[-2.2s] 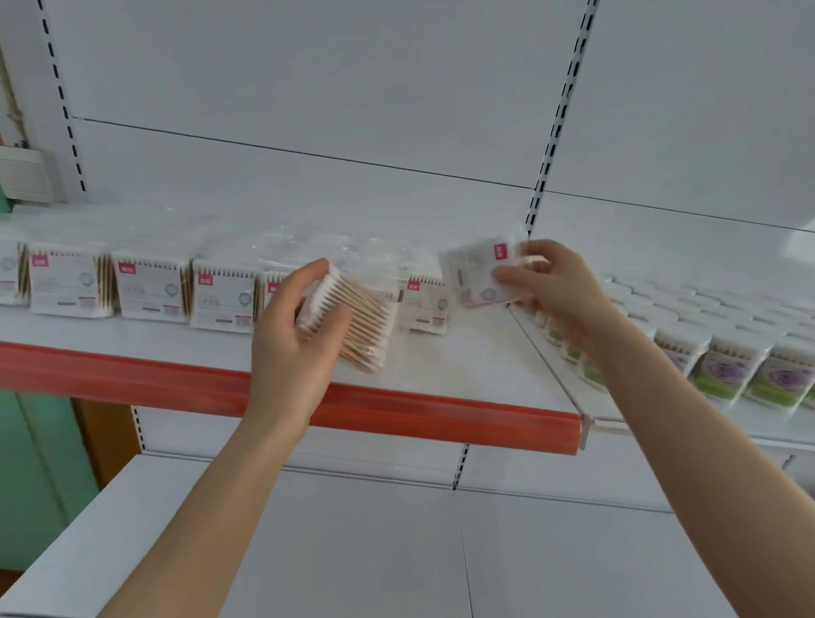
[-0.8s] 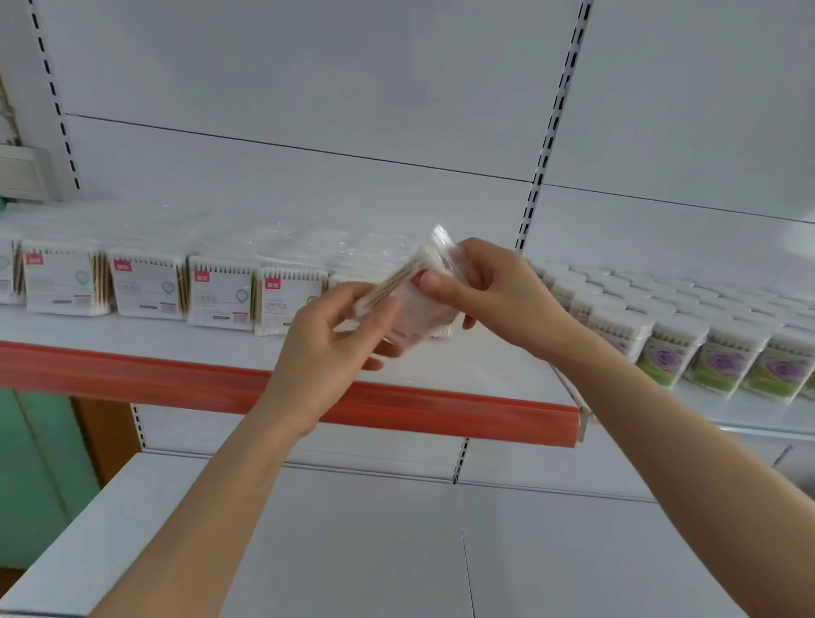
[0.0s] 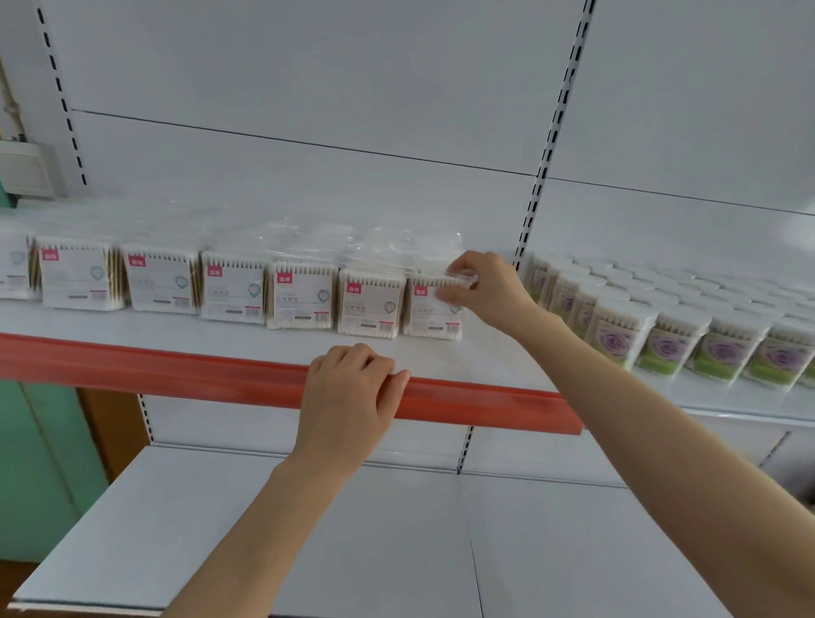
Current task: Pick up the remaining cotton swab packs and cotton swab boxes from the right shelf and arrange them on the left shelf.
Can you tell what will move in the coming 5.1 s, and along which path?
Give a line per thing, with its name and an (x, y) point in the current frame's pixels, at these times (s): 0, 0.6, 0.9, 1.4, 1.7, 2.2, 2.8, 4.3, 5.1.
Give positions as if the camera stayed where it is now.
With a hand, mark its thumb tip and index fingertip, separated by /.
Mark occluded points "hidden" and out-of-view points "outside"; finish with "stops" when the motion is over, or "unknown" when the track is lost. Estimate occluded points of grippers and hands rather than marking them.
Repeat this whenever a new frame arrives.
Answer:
left hand: (401, 367)/(388, 378) (467, 398)/(453, 387) (708, 462)/(671, 445) outside outside outside outside outside outside
right hand: (435, 289)/(446, 269) (540, 260)/(534, 265) (794, 330)/(779, 339) outside outside outside outside outside outside

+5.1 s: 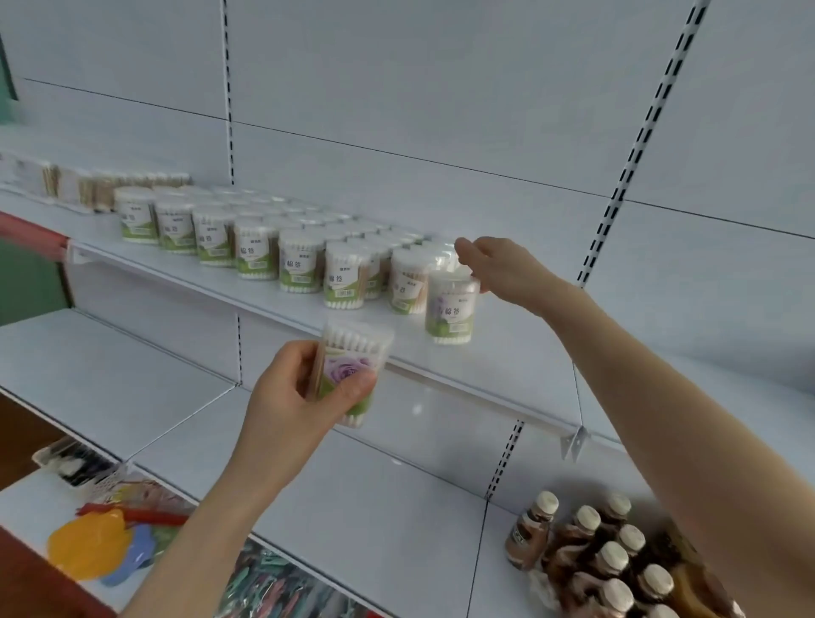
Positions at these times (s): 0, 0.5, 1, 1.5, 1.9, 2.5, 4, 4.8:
cotton swab box with green and purple label: (349, 372) (335, 353) (261, 309) (245, 288) (235, 264) (458, 256) (444, 255) (440, 252)
cotton swab box with green and purple label: (452, 307) (427, 306) (391, 289) (377, 275) stops
left hand: (368, 378)/(346, 355) (359, 357)/(335, 344) (287, 327)/(291, 310) (304, 303)/(315, 296) (339, 305)/(356, 290) (376, 309)/(379, 295) (377, 312)/(381, 307) (471, 353)/(474, 355)
right hand: (456, 238)/(466, 274) (438, 296)/(442, 278) (401, 276)/(399, 263) (374, 262)/(367, 261) (332, 283)/(351, 264) (491, 253)/(508, 244) (475, 255)/(486, 253) (575, 297)/(579, 304)

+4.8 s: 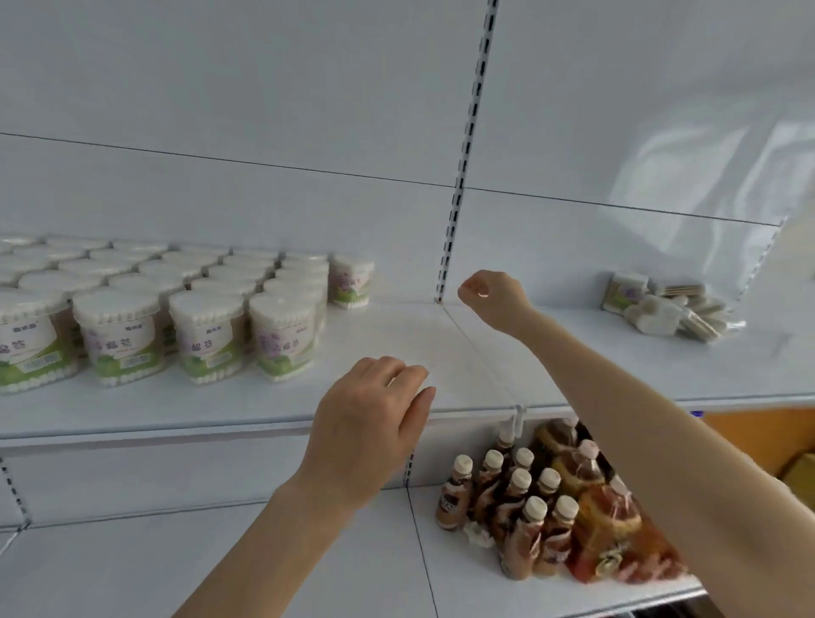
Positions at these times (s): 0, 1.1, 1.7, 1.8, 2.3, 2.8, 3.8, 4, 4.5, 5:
cotton swab pack with pink logo: hidden (697, 315) (718, 312) (710, 310) (734, 318) (689, 315) (666, 296) (668, 297) (661, 296) (689, 324)
cotton swab pack with pink logo: (679, 289) (679, 289) (679, 289) (679, 289) (679, 289) (680, 286) (700, 306) (700, 306) (692, 305) (711, 324)
cotton swab pack with pink logo: hidden hidden hidden hidden hidden (672, 312) (672, 312) (677, 313) (704, 283) (725, 277)
cotton swab pack with pink logo: hidden hidden hidden hidden hidden (691, 319) (691, 319) (691, 319) (705, 301) (725, 301)
left hand: (426, 384)/(419, 381) (731, 347)/(687, 342) (746, 326)/(724, 303) (751, 322)/(727, 298) (731, 315)/(719, 302) (689, 303)/(679, 304) (706, 296)/(652, 290) (708, 295)/(654, 289) (699, 294)/(647, 288) (710, 312)/(696, 306)
right hand: (462, 287)/(463, 291) (694, 336)/(696, 315) (736, 309)/(728, 308) (732, 306)/(722, 306) (746, 292)/(741, 293) (686, 285)/(685, 267) (686, 296)/(688, 298) (684, 303)/(716, 309) (726, 282)/(729, 268) (755, 282)/(751, 272)

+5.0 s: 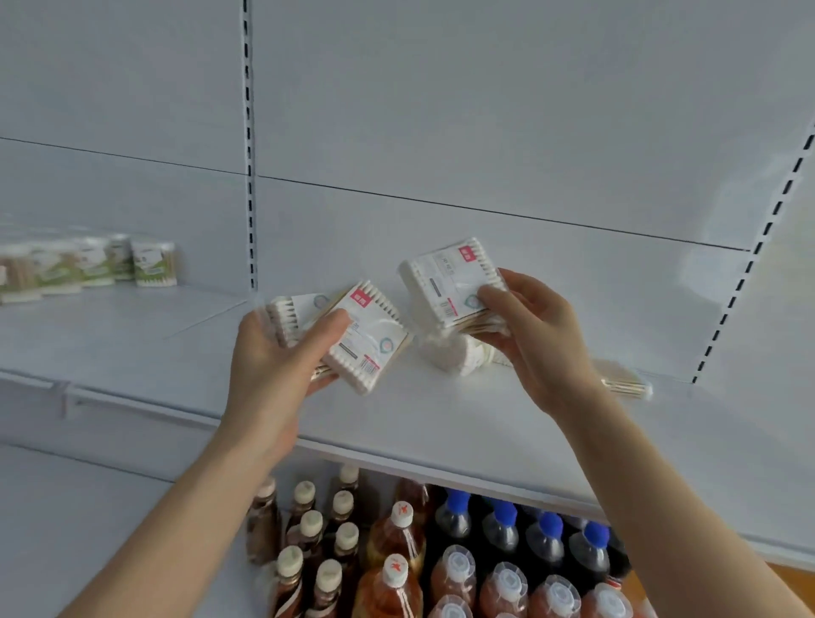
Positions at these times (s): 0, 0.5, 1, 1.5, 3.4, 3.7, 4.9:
cotton swab pack with pink logo: (301, 325) outside hidden hidden outside outside outside
cotton swab pack with pink logo: (364, 336) outside hidden hidden outside outside outside
cotton swab pack with pink logo: (455, 283) outside outside outside outside outside hidden
cotton swab pack with pink logo: (456, 319) outside outside outside outside outside outside
left hand: (341, 314)/(340, 306) outside unknown
right hand: (480, 291)/(470, 275) outside outside outside outside outside outside

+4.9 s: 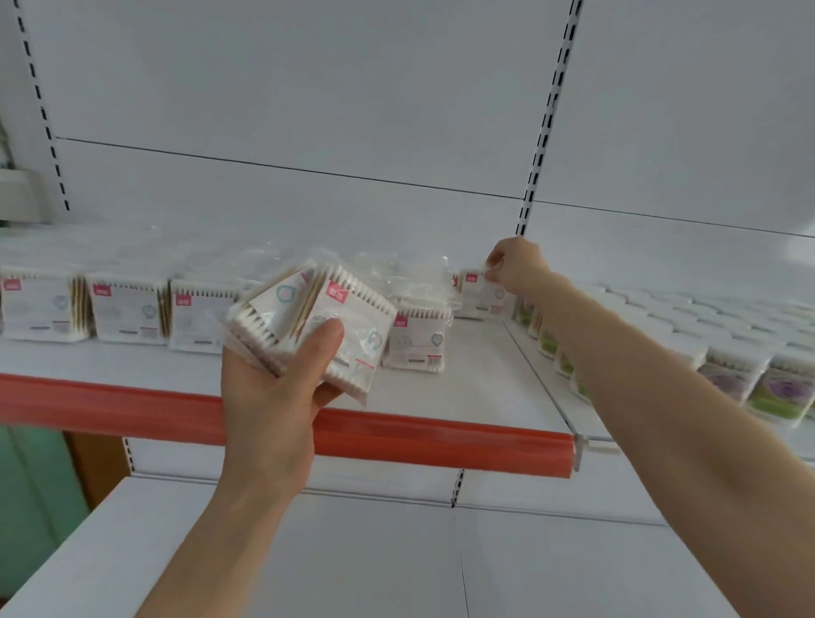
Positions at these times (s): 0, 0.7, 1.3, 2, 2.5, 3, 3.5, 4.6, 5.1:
cotton swab pack with pink logo: (270, 319) (292, 304) (343, 331) (377, 333) (485, 329) (479, 311) (471, 311) hidden hidden
cotton swab pack with pink logo: (344, 330) (369, 314) (506, 272) (474, 307) hidden hidden hidden hidden hidden
left hand: (340, 328)/(309, 273) (363, 314)/(334, 262) (343, 317)/(348, 291) (378, 342)/(372, 314) (454, 320)/(450, 300) (456, 404)/(434, 420) (454, 404)/(433, 420) outside outside
right hand: (492, 270)/(491, 262) (475, 225)/(467, 227) (512, 251)/(519, 236) (480, 254)/(485, 238) (489, 318)/(490, 292) (492, 304)/(505, 307) (481, 308)/(499, 313) outside outside

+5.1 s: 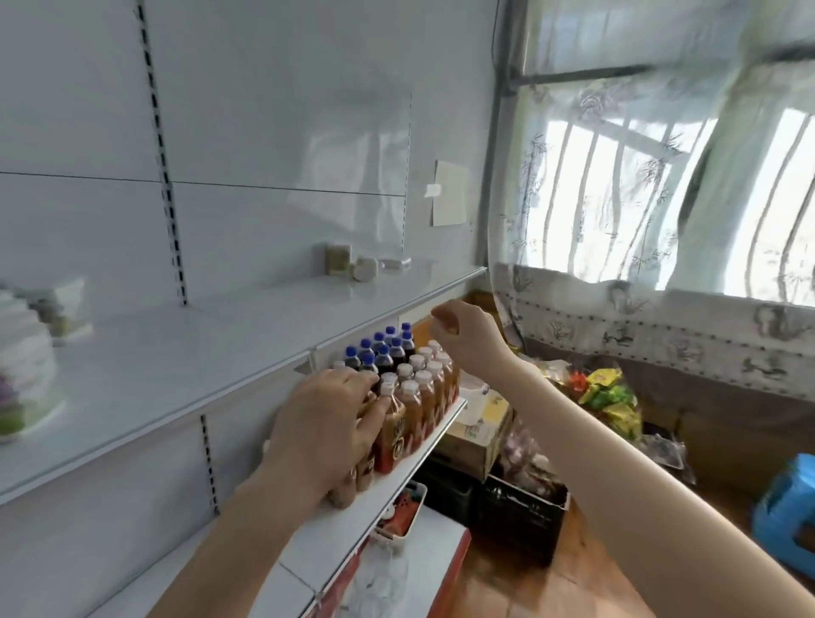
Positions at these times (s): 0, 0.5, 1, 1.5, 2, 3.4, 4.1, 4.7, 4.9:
heart-shaped cotton swab box: (364, 269) (364, 269) (363, 266) (355, 264) (368, 262) (175, 340) (160, 307) (94, 321) (93, 321)
cotton swab box with green and purple label: (337, 260) (337, 260) (337, 260) (340, 258) (315, 244) (74, 307) (106, 297) hidden hidden
left hand: (381, 412)/(369, 403) (414, 280)/(400, 271) (403, 286)/(368, 274) (368, 270)/(343, 250) (385, 261)/(349, 248) (215, 345)/(169, 302) (221, 356)/(181, 341) (210, 365)/(202, 391) (209, 367)/(201, 391)
right hand: (432, 321)/(431, 309) (407, 251)/(406, 245) (364, 259)/(360, 259) (342, 248)/(335, 237) (326, 239)/(315, 222) (74, 322)/(65, 265) (149, 287)/(144, 281) (69, 295)/(69, 285) (75, 288)/(70, 276)

